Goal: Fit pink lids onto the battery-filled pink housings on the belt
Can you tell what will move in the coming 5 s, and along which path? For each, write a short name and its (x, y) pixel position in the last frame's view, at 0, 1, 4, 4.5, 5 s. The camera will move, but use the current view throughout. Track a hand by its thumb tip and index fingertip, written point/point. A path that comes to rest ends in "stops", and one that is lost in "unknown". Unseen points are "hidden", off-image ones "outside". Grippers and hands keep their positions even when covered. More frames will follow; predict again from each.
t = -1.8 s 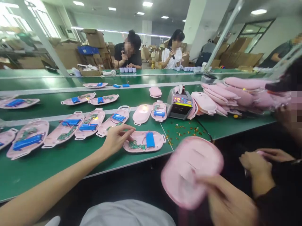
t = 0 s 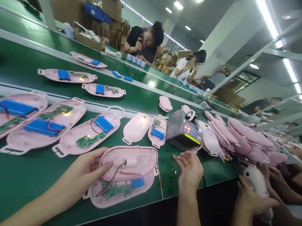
pink housing with battery: hidden hidden hidden (132, 197) (119, 195)
right hand: (190, 148)/(184, 151) (118, 155)/(122, 159) unknown

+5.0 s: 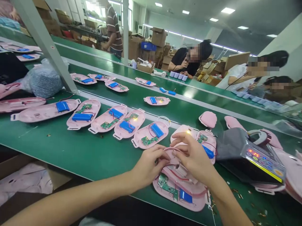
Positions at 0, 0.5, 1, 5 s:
pink lid: (182, 171) (172, 167) (176, 168) (166, 103)
left hand: (167, 161)/(168, 161) (174, 162)/(173, 159) (171, 159)/(171, 153) (177, 197)/(169, 186)
right hand: (175, 151)/(171, 139) (192, 162)/(191, 157) (261, 177)/(252, 177) unknown

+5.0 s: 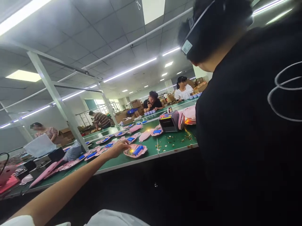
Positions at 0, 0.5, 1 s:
left hand: (130, 149)/(130, 151) (131, 142)/(131, 144) (124, 145)/(127, 147)

